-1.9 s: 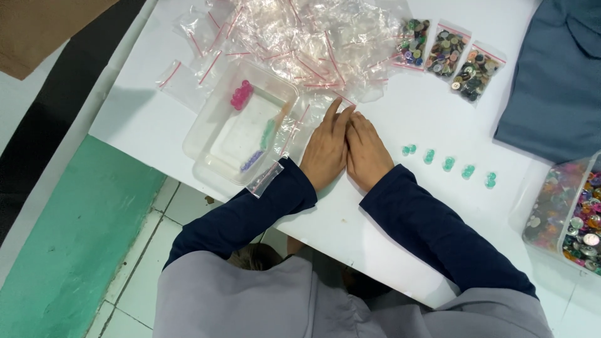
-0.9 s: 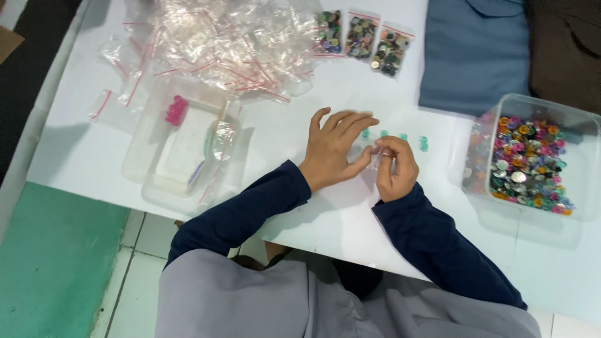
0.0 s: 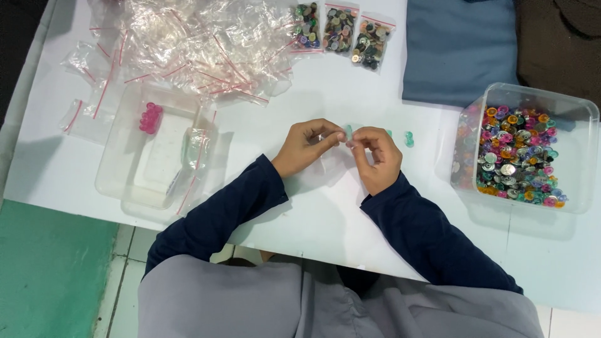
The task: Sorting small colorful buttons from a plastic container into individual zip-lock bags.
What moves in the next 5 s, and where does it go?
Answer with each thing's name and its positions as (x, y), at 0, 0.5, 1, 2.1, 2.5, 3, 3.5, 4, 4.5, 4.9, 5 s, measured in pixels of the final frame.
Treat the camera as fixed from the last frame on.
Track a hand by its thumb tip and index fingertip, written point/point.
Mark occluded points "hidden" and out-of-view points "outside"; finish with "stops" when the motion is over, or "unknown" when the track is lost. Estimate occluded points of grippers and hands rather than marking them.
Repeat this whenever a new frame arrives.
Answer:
clear zip-lock bag with red strip: (336, 161) (334, 166) (333, 169) (316, 156) (295, 117) (304, 125) (328, 156) (321, 154) (327, 157) (311, 135) (311, 135)
pair of green buttons: (328, 129) (328, 129) (328, 129) (328, 129) (333, 135) (338, 142) (349, 138) (332, 146) (324, 166) (312, 148) (312, 148)
left hand: (342, 136)/(346, 132) (343, 140)/(345, 130) (340, 126)/(357, 142) (326, 129)/(343, 140) (273, 85)/(314, 83) (287, 89)/(325, 93) (340, 137)/(350, 145) (334, 124)/(347, 139) (334, 125)/(345, 140) (310, 96)/(335, 118) (310, 96)/(336, 118)
right hand: (355, 139)/(355, 137) (350, 139)/(354, 140) (349, 145)/(348, 146) (363, 153)/(360, 142) (329, 147)/(319, 126) (340, 144)/(335, 136) (352, 141)/(345, 129) (358, 146)/(350, 124) (358, 148)/(350, 138) (346, 142)/(340, 131) (347, 143)/(338, 134)

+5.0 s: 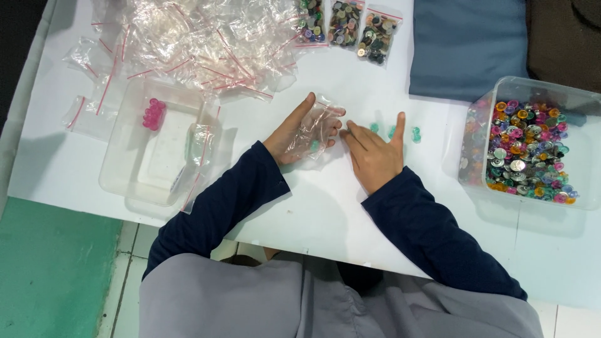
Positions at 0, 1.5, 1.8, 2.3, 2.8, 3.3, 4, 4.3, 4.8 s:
clear zip-lock bag with red strip: (315, 131) (327, 149) (316, 120) (341, 128) (357, 134) (361, 162) (352, 128) (354, 130) (357, 137)
pair of green buttons: (374, 128) (374, 128) (375, 136) (376, 147) (380, 149) (387, 151) hidden hidden hidden
pair of green buttons: (392, 131) (392, 131) (392, 131) (392, 131) (392, 131) (392, 131) (387, 136) (385, 138) (382, 140)
left hand: (313, 92)/(339, 114) (336, 131)/(355, 135) (296, 86)/(333, 91) (324, 94)/(362, 105) (354, 98)/(379, 114) (378, 145)/(392, 150) (349, 90)/(379, 110) (352, 96)/(380, 116) (363, 106)/(383, 121)
right hand: (350, 140)/(342, 131) (369, 147)/(357, 138) (362, 140)/(355, 123) (372, 157)/(366, 151) (393, 148)/(385, 146) (395, 148)/(393, 146) (386, 141)/(384, 129) (384, 146)/(379, 143) (385, 146)/(380, 140)

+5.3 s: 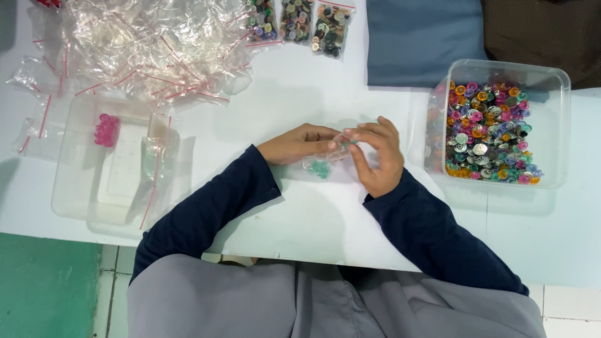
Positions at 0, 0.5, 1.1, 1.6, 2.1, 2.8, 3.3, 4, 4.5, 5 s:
clear zip-lock bag with red strip: (327, 157) (318, 132) (321, 140) (327, 150) (329, 135) (351, 110) (355, 107) (353, 119) (353, 117) (364, 114)
pair of green buttons: (377, 125) (377, 125) (366, 121) (346, 141) hidden hidden hidden hidden hidden hidden
left hand: (337, 142)/(352, 139) (311, 99)/(341, 112) (329, 117)/(346, 121) (337, 144)/(349, 134) (317, 113)/(350, 116) (337, 136)/(339, 128) (346, 146)/(345, 128) (342, 153)/(336, 148) (346, 150)/(344, 137) (343, 143)/(342, 131)
right hand: (351, 143)/(354, 137) (363, 132)/(372, 103) (364, 125)/(366, 110) (349, 142)/(352, 136) (341, 144)/(350, 121) (359, 126)/(357, 124) (351, 132)/(350, 129) (344, 139)/(344, 140) (348, 139)/(349, 137) (356, 132)/(354, 130)

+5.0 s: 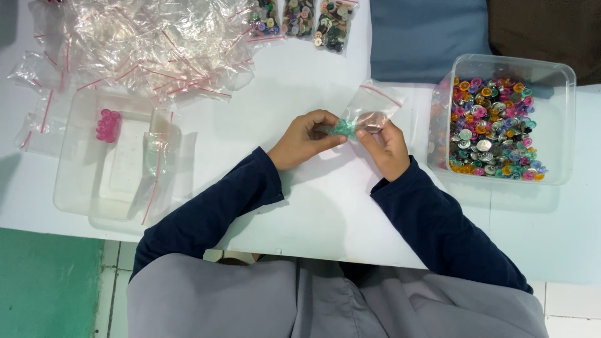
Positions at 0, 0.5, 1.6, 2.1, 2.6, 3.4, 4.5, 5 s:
clear zip-lock bag with red strip: (366, 111) (368, 112) (370, 125) (368, 113) (366, 110) (371, 122) (366, 121) (364, 121)
right hand: (358, 129)/(357, 127) (352, 132)/(355, 129) (351, 137)/(349, 134) (353, 134)/(357, 128) (351, 134)/(351, 131) (352, 131)/(352, 124) (353, 132)/(354, 125) (348, 140)/(351, 126)

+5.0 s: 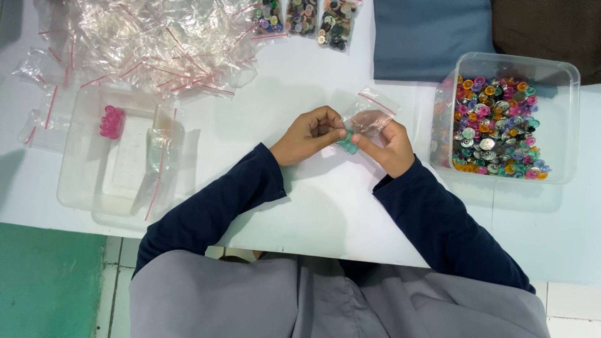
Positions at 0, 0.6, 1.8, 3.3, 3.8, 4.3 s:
clear zip-lock bag with red strip: (367, 120) (363, 134) (365, 124) (363, 124) (363, 115) (366, 123)
left hand: (346, 133)/(345, 127) (346, 148)/(348, 136) (346, 142)/(340, 141) (348, 145)/(347, 137) stops

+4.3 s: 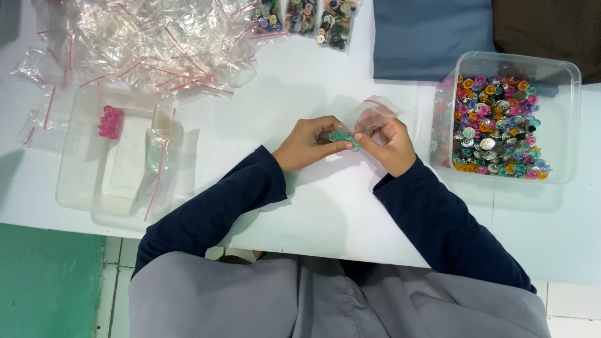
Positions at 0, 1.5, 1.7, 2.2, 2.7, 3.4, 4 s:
clear zip-lock bag with red strip: (365, 122) (355, 116) (357, 116) (355, 110) (359, 111) (340, 116) (332, 112)
left hand: (348, 145)/(344, 136) (347, 143)/(345, 137) (348, 143)/(347, 134) (346, 131)/(344, 129) (347, 132)/(346, 131) (347, 132)/(348, 126) (346, 128)/(346, 125)

